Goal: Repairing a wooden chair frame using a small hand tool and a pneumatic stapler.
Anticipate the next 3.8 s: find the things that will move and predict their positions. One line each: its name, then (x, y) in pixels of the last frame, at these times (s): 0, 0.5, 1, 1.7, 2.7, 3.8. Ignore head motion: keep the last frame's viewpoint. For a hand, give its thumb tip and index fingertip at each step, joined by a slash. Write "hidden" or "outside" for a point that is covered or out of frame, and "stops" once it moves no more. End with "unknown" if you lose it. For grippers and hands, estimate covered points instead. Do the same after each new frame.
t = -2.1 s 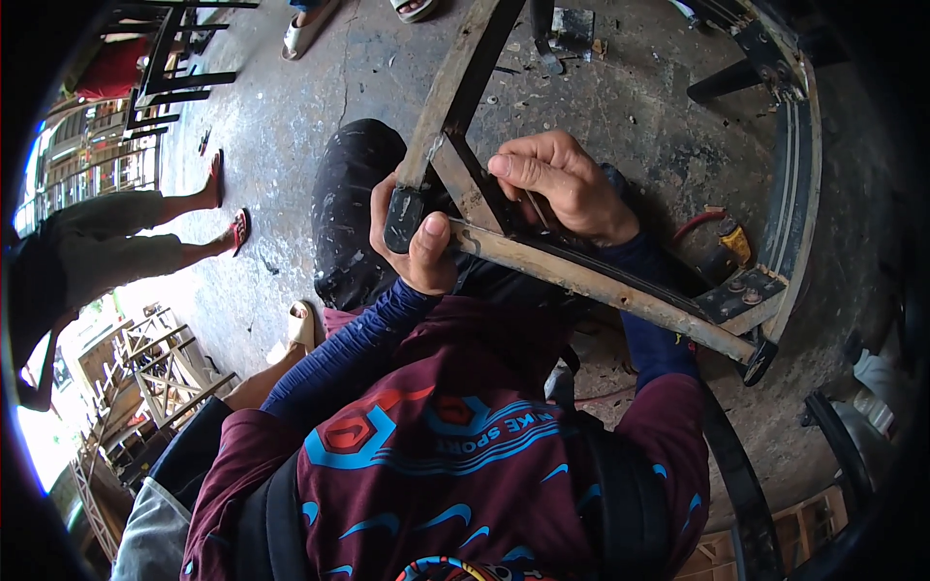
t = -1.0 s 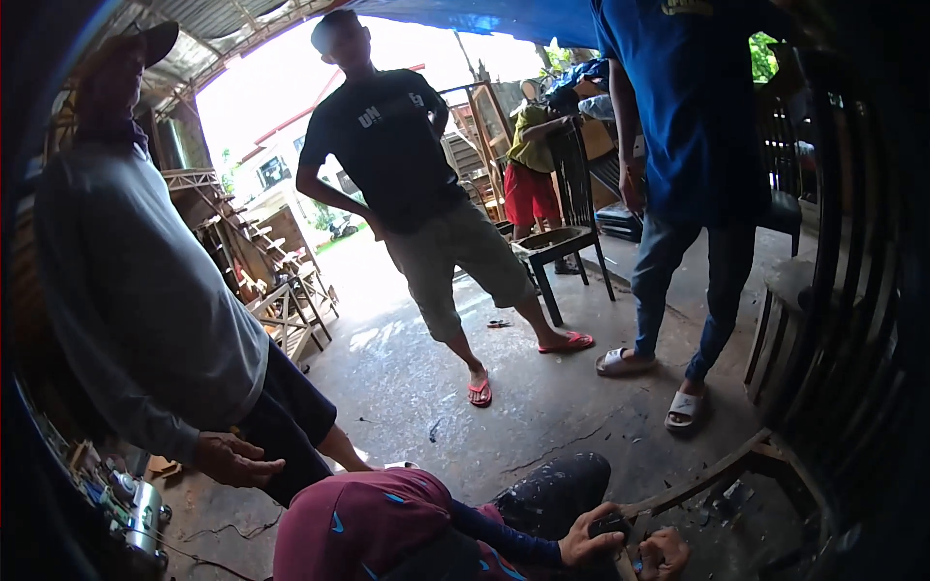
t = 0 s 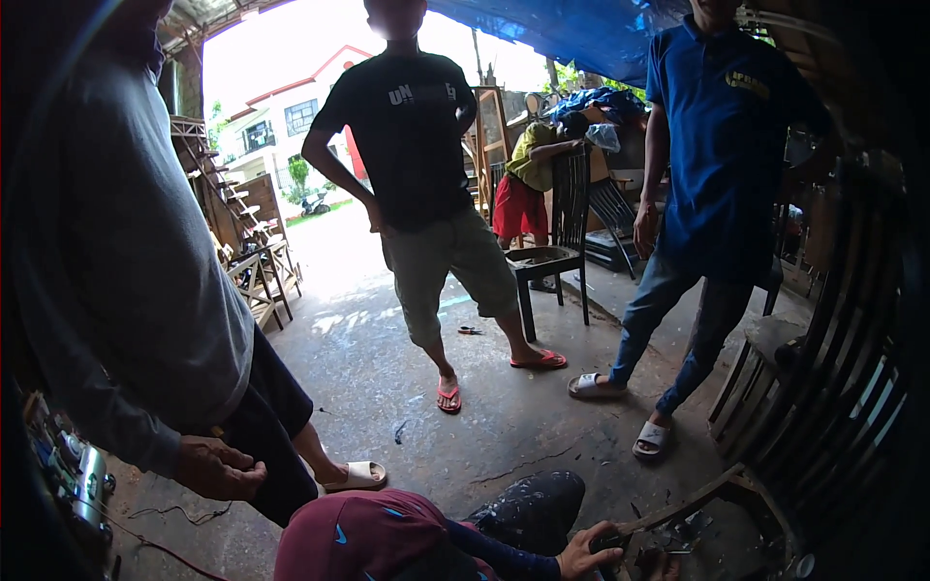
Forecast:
black wooden chair frame: (738, 482) (731, 472) (789, 521) hidden outside outside
right hand: (665, 546)/(653, 545) (657, 549)/(648, 551) (610, 575)/(610, 571) outside (660, 556)/(658, 556) (637, 555)/(635, 554)

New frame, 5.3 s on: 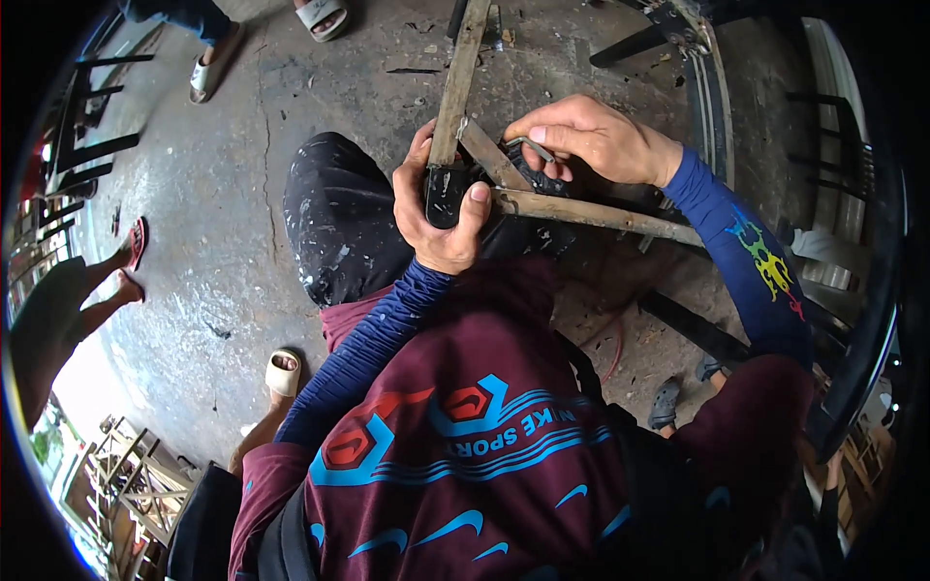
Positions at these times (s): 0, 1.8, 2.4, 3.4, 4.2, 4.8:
black wooden chair frame: (603, 216) (596, 205) (595, 202) (594, 204) (598, 211) (592, 200)
small metal wrench: (538, 150) hidden hidden (485, 132) hidden hidden
left hand: (486, 184)/(431, 144) (458, 180)/(408, 145) (467, 185)/(410, 140) (454, 173)/(404, 141) (451, 186)/(392, 156) (452, 186)/(395, 149)
right hand: (530, 141)/(512, 148) (500, 137)/(485, 118) (491, 135)/(521, 146) (497, 129)/(481, 122) (491, 140)/(475, 120) (483, 138)/(507, 146)

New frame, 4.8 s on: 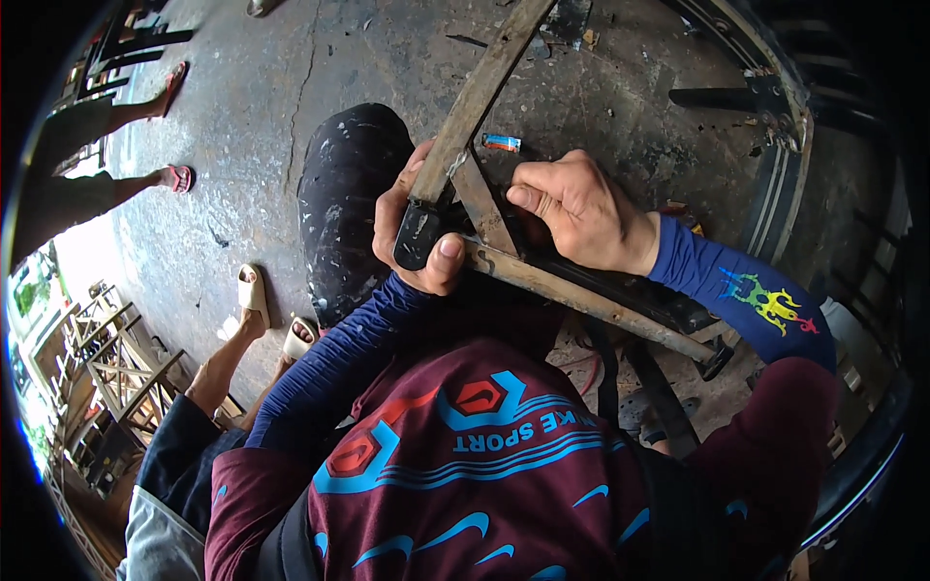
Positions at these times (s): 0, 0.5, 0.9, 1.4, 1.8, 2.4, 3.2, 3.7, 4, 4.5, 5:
black wooden chair frame: (593, 299) (603, 296) (600, 278) (597, 256) (592, 265) (593, 261) (592, 260) (571, 284) (562, 299) (563, 312) (584, 281)
small metal wrench: hidden (548, 207) (560, 203) (564, 187) (567, 195) (551, 162) (515, 165) (496, 173) (497, 181) (502, 190) hidden
left hand: (455, 239)/(417, 163) (468, 223)/(435, 156) (477, 207)/(441, 147) (485, 191)/(447, 138) (486, 203)/(446, 134) (471, 206)/(437, 131) (450, 201)/(424, 140) (408, 230)/(417, 164) (392, 243)/(413, 171) (388, 257)/(436, 191) (440, 235)/(431, 164)
right hand: (510, 188)/(535, 203) (515, 171)/(530, 195) (519, 155)/(548, 196) (528, 153)/(558, 189) (552, 210)/(545, 165) (555, 153)/(558, 131) (515, 151)/(505, 137) (494, 173)/(495, 167) (495, 182)/(505, 182) (505, 197)/(507, 193) (518, 188)/(504, 205)

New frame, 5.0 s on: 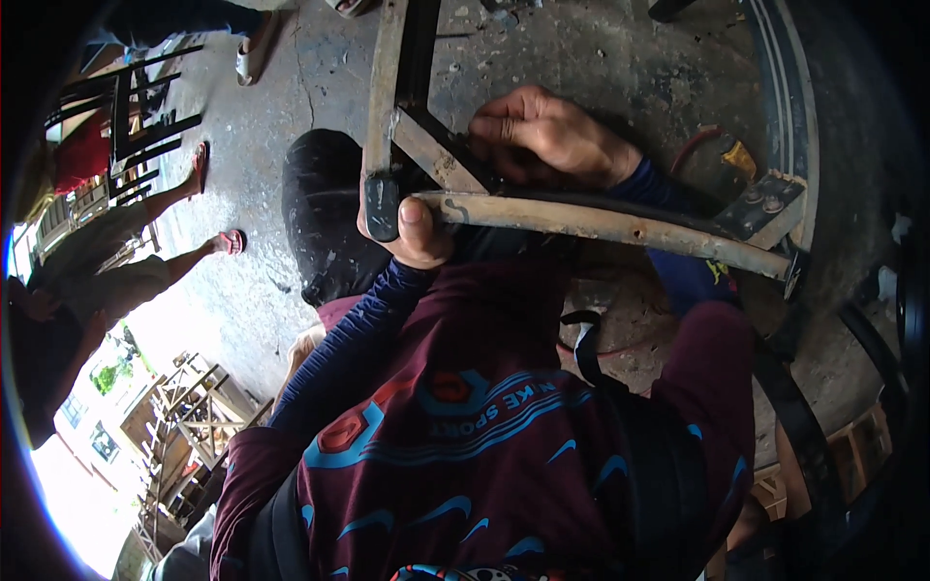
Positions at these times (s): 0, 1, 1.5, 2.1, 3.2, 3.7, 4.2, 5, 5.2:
black wooden chair frame: (603, 224) (596, 246) (601, 249) (599, 223) (579, 228) (581, 228) (583, 228) (565, 223) (565, 218)
left hand: (407, 210)/(399, 152) (370, 228)/(386, 167) (368, 231)/(393, 164) (419, 208)/(389, 140) (430, 241)/(389, 156) unknown
right hand: (471, 136)/(473, 162) (458, 143)/(438, 121) (465, 141)/(478, 131) (602, 243)/(591, 219) (478, 178)/(506, 145) (510, 178)/(468, 141) (512, 135)/(475, 124) (506, 154)/(496, 159) (505, 148)/(515, 157)

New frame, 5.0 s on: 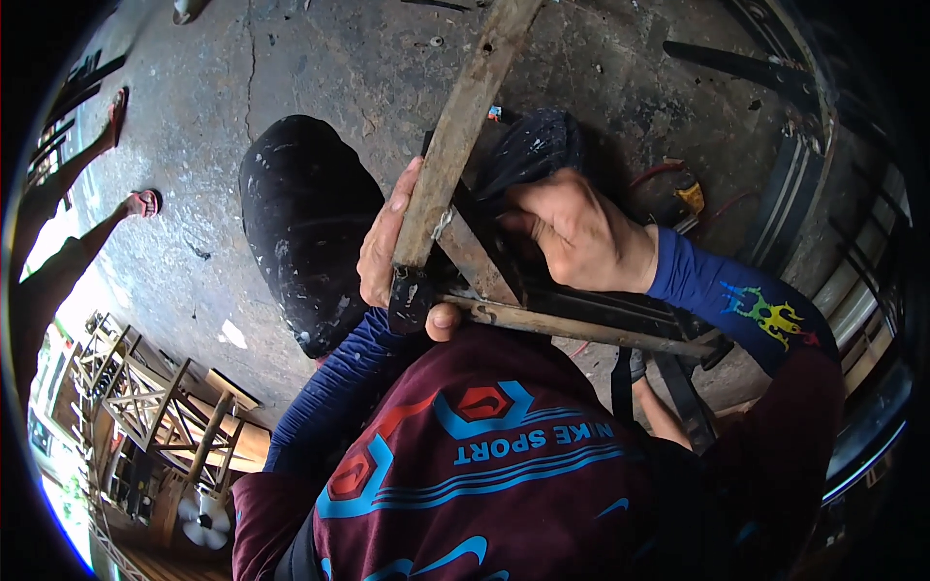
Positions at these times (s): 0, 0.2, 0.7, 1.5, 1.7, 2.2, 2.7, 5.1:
black wooden chair frame: (581, 328) (583, 327) (584, 336) (607, 288) (613, 275) (602, 266) (639, 247) (629, 236)
small metal wrench: hidden hidden (551, 233) (791, 313) (763, 317) (764, 308) (788, 310) hidden
left hand: (450, 323)/(398, 193) (459, 305)/(409, 182) (470, 292)/(410, 178) (466, 253)/(431, 110) (489, 261)/(457, 125) (464, 251)/(439, 136) (470, 223)/(456, 136) (413, 202)/(415, 146)
right hand: (523, 215)/(514, 220) (523, 205)/(528, 214) (514, 205)/(528, 233) (787, 306)/(777, 293) (771, 314)/(762, 304) (774, 321)/(766, 305) (785, 316)/(779, 292) (597, 234)/(614, 214)

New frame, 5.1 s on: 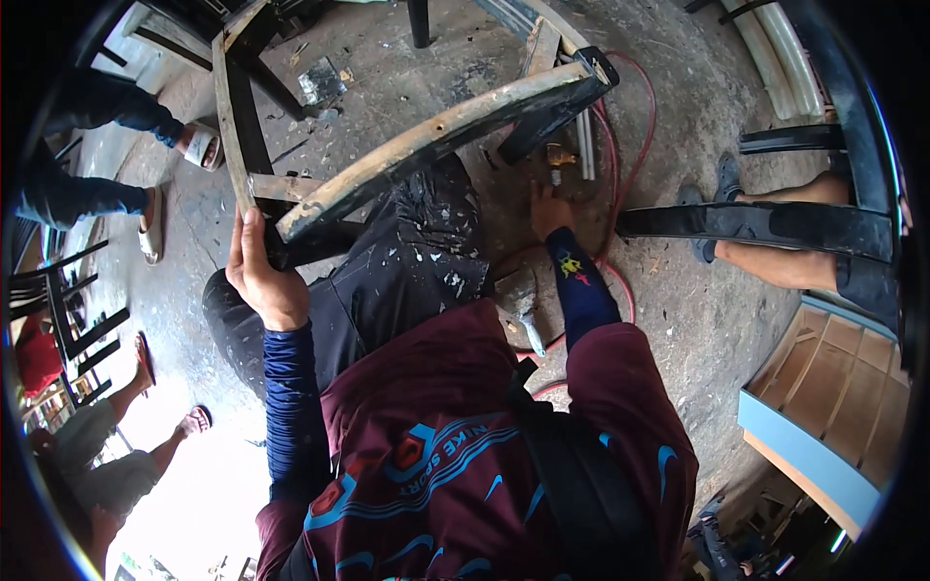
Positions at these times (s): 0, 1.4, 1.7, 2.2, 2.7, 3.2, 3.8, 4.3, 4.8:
black wooden chair frame: (436, 134) (431, 159) (431, 159) (428, 164) (425, 164) (401, 172) (399, 176) (402, 174) (406, 173)
left hand: (260, 221)/(254, 200) (321, 237)/(257, 202) (323, 233)/(260, 204) (318, 237)/(266, 205) (324, 236)/(275, 206) (323, 237)/(272, 210) (315, 234)/(283, 222) (320, 233)/(289, 223) (304, 240)/(289, 226)
right hand: (541, 208)/(537, 182) (545, 38)/(556, 27) (547, 36)/(564, 28) (538, 36)/(557, 32) (578, 25)/(575, 23) (511, 21)/(503, 10) (524, 33)/(524, 23) stops

